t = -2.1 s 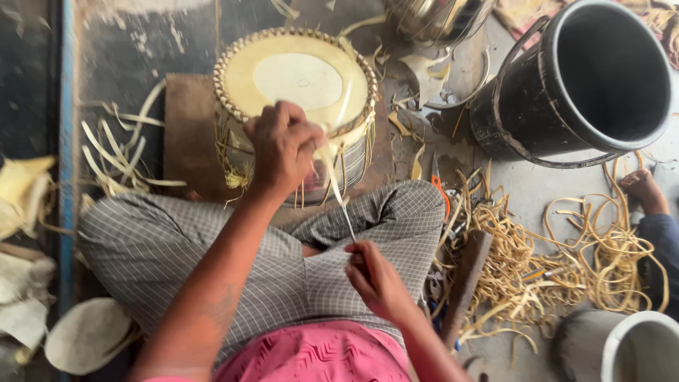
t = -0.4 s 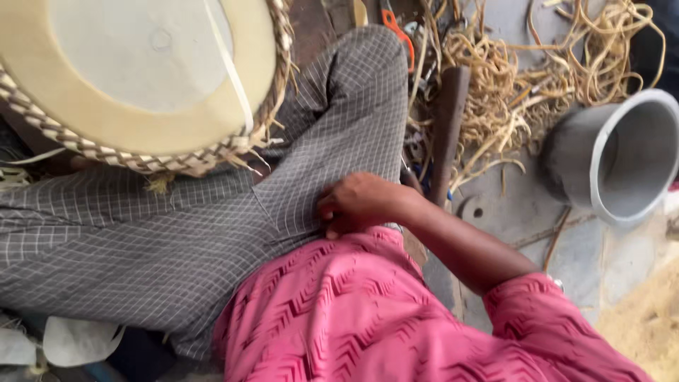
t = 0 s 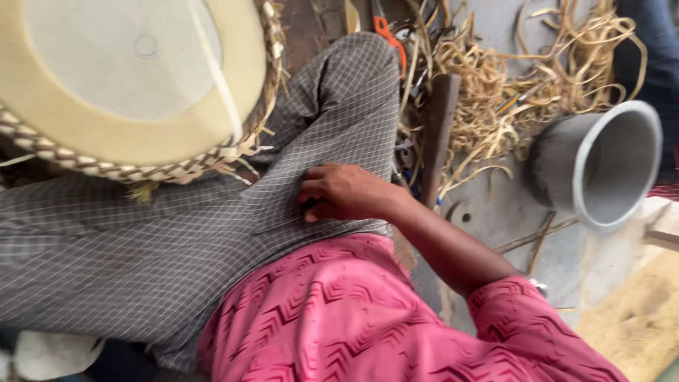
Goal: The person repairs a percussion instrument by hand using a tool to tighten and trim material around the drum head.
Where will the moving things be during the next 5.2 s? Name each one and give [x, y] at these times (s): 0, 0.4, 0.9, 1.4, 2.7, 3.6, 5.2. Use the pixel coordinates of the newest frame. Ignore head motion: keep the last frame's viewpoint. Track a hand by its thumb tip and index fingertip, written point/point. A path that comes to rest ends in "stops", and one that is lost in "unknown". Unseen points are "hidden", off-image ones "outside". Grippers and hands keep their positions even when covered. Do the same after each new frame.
tabla drum with braided rim: [122, 74] [125, 65] [102, 59] [149, 82] [35, 1] outside hidden
wooden-handled awl: hidden hidden [325, 236] [325, 236] [289, 154] [229, 90] hidden
left hand: [182, 365]/[87, 280] [235, 303]/[180, 218] [246, 200]/[228, 178] [239, 194]/[235, 188] [112, 33]/[102, 43] [127, 15]/outside unknown
right hand: [309, 219]/[304, 199] [288, 172]/[278, 157] [244, 184]/[257, 178] [259, 196]/[265, 189] [298, 183]/[291, 131] [243, 111]/[228, 72] [489, 237]/[480, 252]

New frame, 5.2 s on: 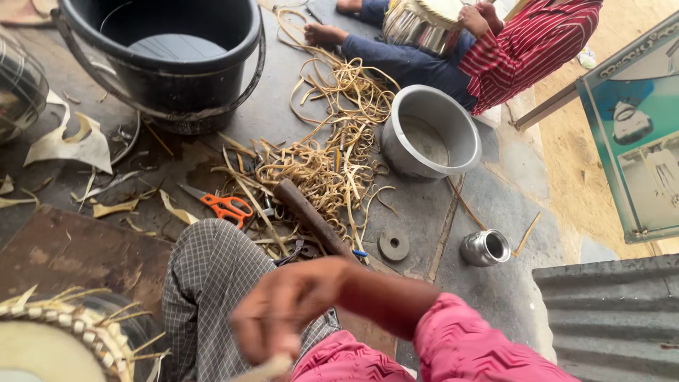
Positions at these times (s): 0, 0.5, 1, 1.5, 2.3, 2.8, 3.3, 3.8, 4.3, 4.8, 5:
tabla drum with braided rim: hidden hidden [65, 358] outside outside outside outside outside outside outside outside
wooden-handled awl: hidden hidden hidden hidden hidden hidden hidden hidden outside outside [133, 373]
long pale rawhide strip: hidden hidden hidden hidden hidden [149, 325] [78, 352] outside outside outside outside

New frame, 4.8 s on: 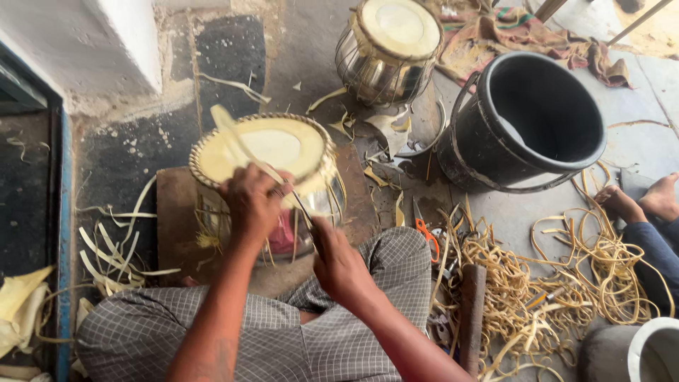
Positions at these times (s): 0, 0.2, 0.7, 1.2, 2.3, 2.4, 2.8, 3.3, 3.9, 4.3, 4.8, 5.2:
tabla drum with braided rim: [267, 175] [288, 173] [287, 188] [289, 215] [292, 205] [295, 203] [292, 203] [289, 199] [287, 200] stops
wooden-handled awl: [316, 233] [345, 248] [432, 314] [379, 334] [379, 334] [379, 334] [379, 334] [383, 333] [387, 332] [390, 210] [339, 187] [302, 204]
long pale rawhide strip: [239, 143] [290, 144] [341, 247] hidden [359, 304] [416, 301] [416, 301] [402, 296] [376, 300] [376, 300] [376, 300] [384, 303]
left hand: [292, 184]/[286, 177] [325, 196]/[321, 190] [317, 226]/[320, 224] [328, 282]/[331, 272] [325, 275]/[326, 276] [325, 275]/[321, 272] [315, 275]/[322, 266] [314, 274]/[317, 260] [284, 254]/[279, 245] [296, 246]/[292, 238] [291, 243]/[289, 233] [278, 238]/[279, 235]
right hand: [315, 250]/[312, 220] [334, 271]/[338, 231] [406, 323]/[417, 295] [333, 287]/[340, 276] [356, 300]/[362, 296] [351, 293]/[355, 282] [337, 290]/[342, 287] [334, 285]/[334, 282] [393, 346]/[384, 323] [407, 186]/[405, 177] [342, 188]/[331, 176] [282, 201]/[291, 178]

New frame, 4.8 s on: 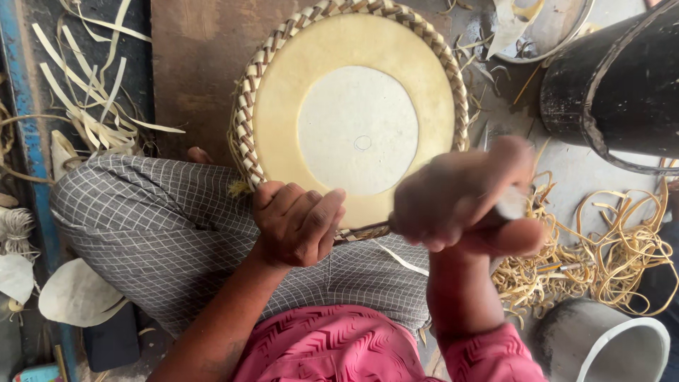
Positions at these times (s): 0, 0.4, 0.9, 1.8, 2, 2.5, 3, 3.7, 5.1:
tabla drum with braided rim: [351, 119] [347, 124] [368, 152] [368, 152] [368, 152] [368, 152] [368, 152] [368, 152] [367, 141]
wooden-handled awl: [493, 209] [381, 159] [365, 180] [365, 180] [365, 180] [365, 180] [365, 180] [365, 173] [355, 326]
long pale rawhide strip: [401, 260] [410, 271] [424, 286] [357, 341] [356, 333] [374, 362] outside stops
left hand: [339, 204]/[340, 187] [323, 196]/[324, 186] [327, 267]/[320, 263] [326, 254]/[322, 255] [318, 250]/[326, 252] [339, 269]/[344, 260] [321, 242]/[318, 238] [333, 247]/[336, 240] [349, 243]/[355, 235]
right hand: [499, 216]/[481, 171] [350, 147]/[384, 114] [335, 260]/[344, 253] [329, 287]/[332, 289] [337, 285]/[335, 290] [343, 289]/[348, 281] [397, 255]/[408, 232] [349, 157]/[359, 118] [375, 254]/[384, 243]

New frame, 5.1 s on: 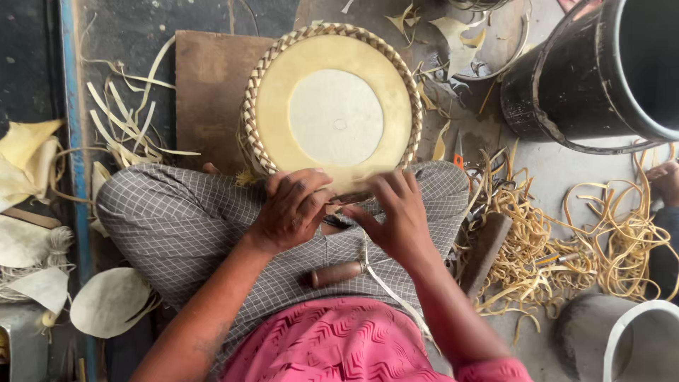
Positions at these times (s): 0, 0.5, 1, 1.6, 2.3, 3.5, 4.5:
wooden-handled awl: [342, 273] [342, 273] [342, 273] [338, 279] [439, 120] [327, 137] [327, 137]
long pale rawhide strip: [387, 289] [387, 289] [387, 289] [387, 289] [387, 289] [408, 273] [299, 285]
short pale rawhide strip: hidden [370, 221] [355, 152] stops
left hand: [330, 202]/[332, 190] [339, 206]/[329, 199] [337, 207]/[332, 193] [334, 211]/[328, 195] [340, 205]/[326, 190] [340, 226]/[332, 227] [350, 255]/[350, 243]
right hand: [353, 211]/[358, 200] [340, 196]/[341, 187] [370, 202]/[378, 204] [340, 273]/[340, 251] [474, 99]/[476, 80] [333, 263]/[329, 264] [354, 245]/[358, 238]

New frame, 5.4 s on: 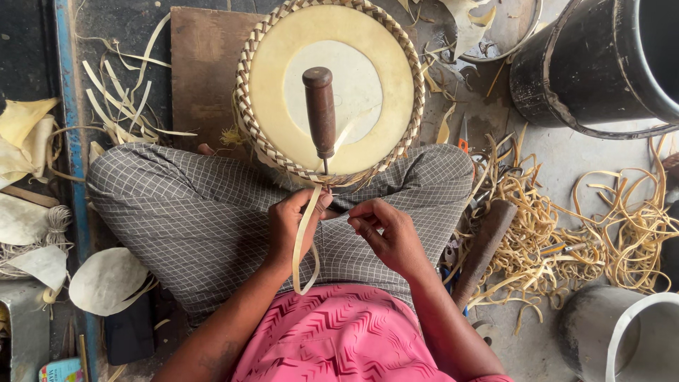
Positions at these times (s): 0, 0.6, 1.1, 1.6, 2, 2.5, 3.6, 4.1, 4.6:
tabla drum with braided rim: [330, 93] [330, 93] [338, 99] [340, 96] [333, 94] [336, 100] [332, 110] [323, 109] [327, 103]
wooden-handled awl: [320, 117] [344, 123] [344, 111] [362, 261] [372, 262] [372, 262] [372, 262] [372, 262] [366, 258]
long pale rawhide strip: [298, 255] [309, 259] [309, 254] [327, 238] [326, 238] [434, 124] [406, 122] [396, 139] [393, 106]
left hand: [327, 199]/[328, 195] [320, 201]/[320, 195] [337, 185]/[332, 177] [327, 177]/[333, 174] [337, 189]/[324, 178] [327, 199]/[330, 180] [337, 203]/[325, 191] [335, 197]/[329, 188] [341, 199]/[337, 184]
right hand: [351, 223]/[355, 216] [328, 100]/[331, 67] [357, 87]/[359, 59] [365, 273]/[348, 251] [337, 183]/[346, 175] [471, 110]/[463, 115] [356, 188]/[361, 172] [432, 124]/[425, 115] [349, 280]/[343, 254]

